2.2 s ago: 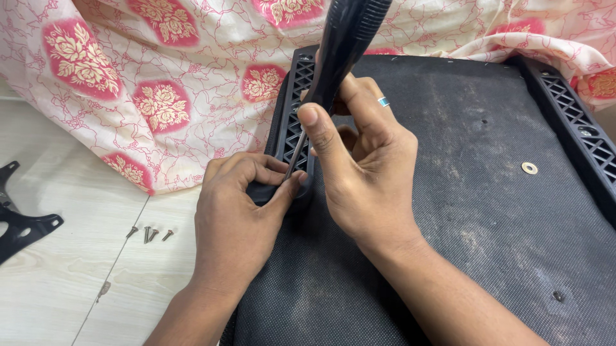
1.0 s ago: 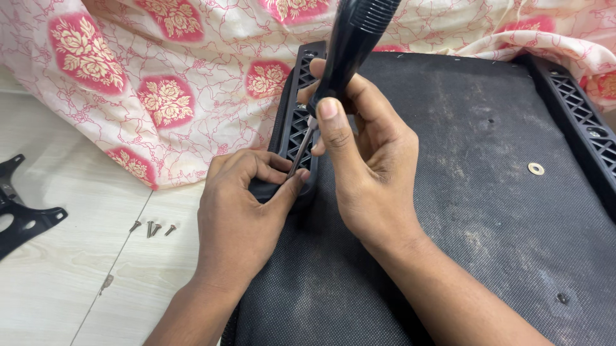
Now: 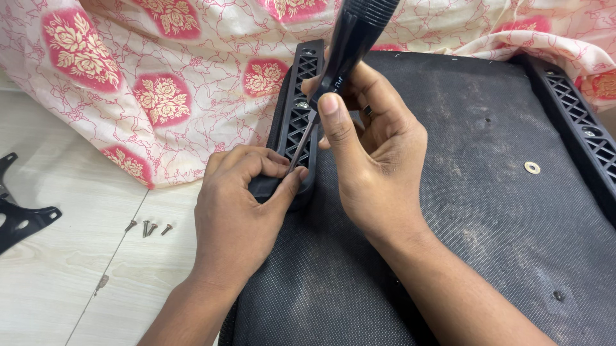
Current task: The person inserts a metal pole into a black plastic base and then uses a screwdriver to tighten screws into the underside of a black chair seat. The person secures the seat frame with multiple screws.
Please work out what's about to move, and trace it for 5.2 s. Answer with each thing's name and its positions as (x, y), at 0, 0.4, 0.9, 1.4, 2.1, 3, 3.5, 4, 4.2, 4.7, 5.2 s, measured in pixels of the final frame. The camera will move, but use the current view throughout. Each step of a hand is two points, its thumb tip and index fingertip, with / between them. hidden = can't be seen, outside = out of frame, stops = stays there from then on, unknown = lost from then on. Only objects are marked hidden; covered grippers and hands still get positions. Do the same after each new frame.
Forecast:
black-handled screwdriver: (333, 77) (326, 80) (333, 79) (340, 78) (337, 77) (320, 84) (330, 79) (339, 73) (348, 78) (361, 83) (341, 76)
left hand: (305, 177)/(287, 181) (306, 177)/(285, 183) (301, 179)/(283, 181) (289, 185)/(283, 174) (301, 182)/(290, 177) (304, 180)/(282, 184) (305, 181)/(285, 175) (302, 178)/(289, 179) (303, 179)/(288, 180) stops
right hand: (323, 100)/(330, 59) (314, 105)/(316, 61) (328, 104)/(319, 63) (330, 102)/(348, 55) (324, 100)/(331, 58) (317, 116)/(316, 75) (329, 106)/(322, 69) (336, 96)/(337, 55) (338, 88)/(338, 50) (359, 84)/(335, 54) (332, 98)/(336, 53)

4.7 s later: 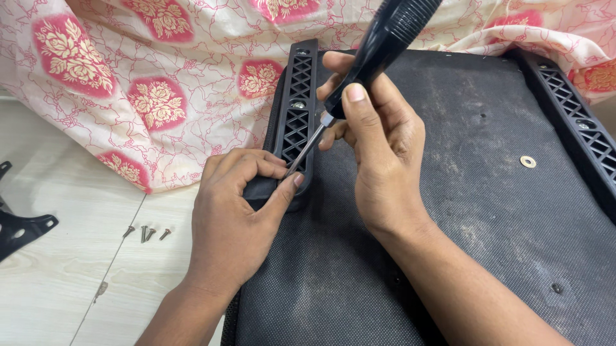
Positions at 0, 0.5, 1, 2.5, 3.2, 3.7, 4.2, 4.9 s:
black-handled screwdriver: (353, 84) (333, 78) (324, 78) (340, 101) (314, 125) stops
left hand: (301, 181)/(282, 182) (300, 182)/(281, 183) (300, 181)/(278, 185) (280, 186)/(285, 174) (282, 186)/(275, 176) (287, 189)/(279, 175) (285, 187)/(278, 176) (280, 181)/(277, 178)
right hand: (351, 85)/(328, 56) (324, 98)/(328, 55) (322, 108)/(323, 68) (340, 106)/(323, 113) (310, 131)/(312, 126) (307, 135)/(311, 126) (305, 136)/(309, 126) (302, 135)/(309, 119)

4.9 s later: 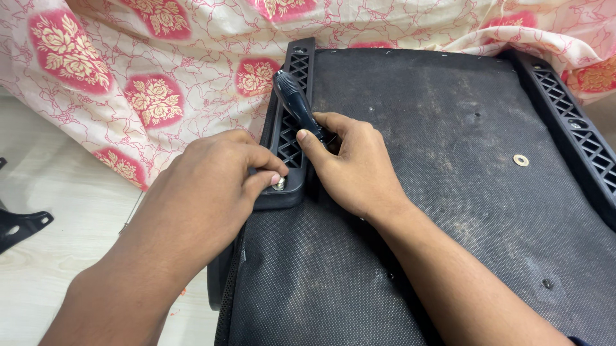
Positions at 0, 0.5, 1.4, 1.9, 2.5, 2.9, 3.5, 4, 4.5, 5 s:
left hand: (278, 177)/(276, 174) (282, 185)/(274, 179) (278, 189)/(271, 180) (283, 187)/(270, 181) (282, 189)/(280, 175) (280, 192)/(275, 180) (276, 192)/(263, 187) (276, 190)/(264, 187) (276, 191)/(265, 184) (277, 192)/(266, 183)

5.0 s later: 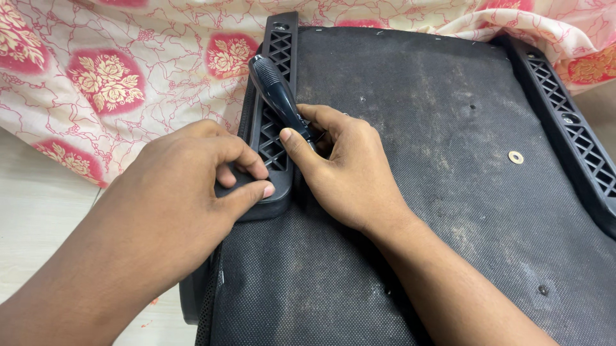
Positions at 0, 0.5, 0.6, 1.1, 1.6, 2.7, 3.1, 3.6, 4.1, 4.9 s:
left hand: (266, 195)/(254, 184) (268, 195)/(253, 187) (275, 193)/(268, 177) (275, 196)/(262, 183) (270, 197)/(266, 181) (268, 197)/(268, 181) (269, 197)/(252, 186) (271, 196)/(250, 190) (265, 196)/(251, 189) (272, 189)/(247, 185)

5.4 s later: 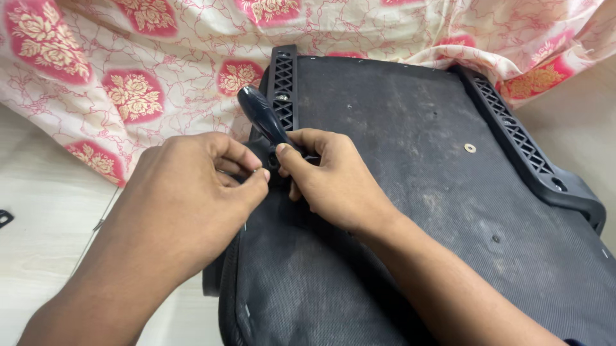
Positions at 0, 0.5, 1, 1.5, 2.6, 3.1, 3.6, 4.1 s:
black-handled screwdriver: (279, 137) (260, 169) (203, 181) (180, 221) (186, 249) (183, 247) (173, 222) (143, 200)
left hand: (263, 176)/(249, 173) (239, 181)/(225, 189) (175, 178)/(170, 182) (142, 214)/(145, 218) (138, 234)/(134, 226) (137, 233)/(133, 219) (159, 217)/(165, 208) (189, 204)/(196, 212)
right hand: (280, 151)/(275, 154) (244, 183)/(262, 156) (190, 183)/(192, 181) (162, 219)/(175, 239) (173, 246)/(176, 267) (174, 245)/(173, 267) (154, 224)/(165, 236) (124, 189)/(123, 202)

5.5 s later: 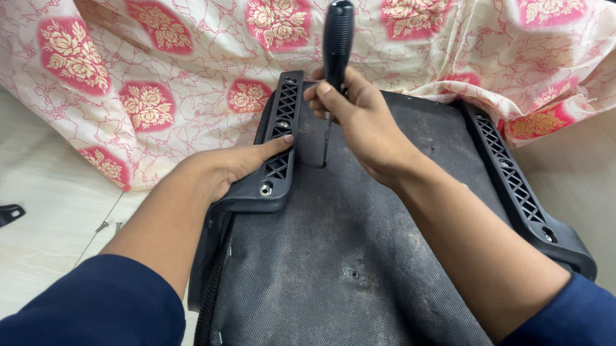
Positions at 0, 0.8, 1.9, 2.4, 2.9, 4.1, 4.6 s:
black-handled screwdriver: (333, 85) (337, 63) (330, 57) (310, 56) (298, 48) (294, 47) (301, 53)
left hand: (291, 140)/(286, 170) (292, 144)/(286, 170) (289, 147)/(282, 171) (289, 148)/(278, 153) (285, 122)/(277, 116) (291, 119)/(280, 122) (297, 120)/(282, 123)
right hand: (319, 82)/(308, 77) (327, 59)/(325, 70) (322, 54)/(314, 66) (300, 62)/(296, 71) (285, 54)/(289, 67) (278, 54)/(300, 57) (280, 52)/(305, 39)

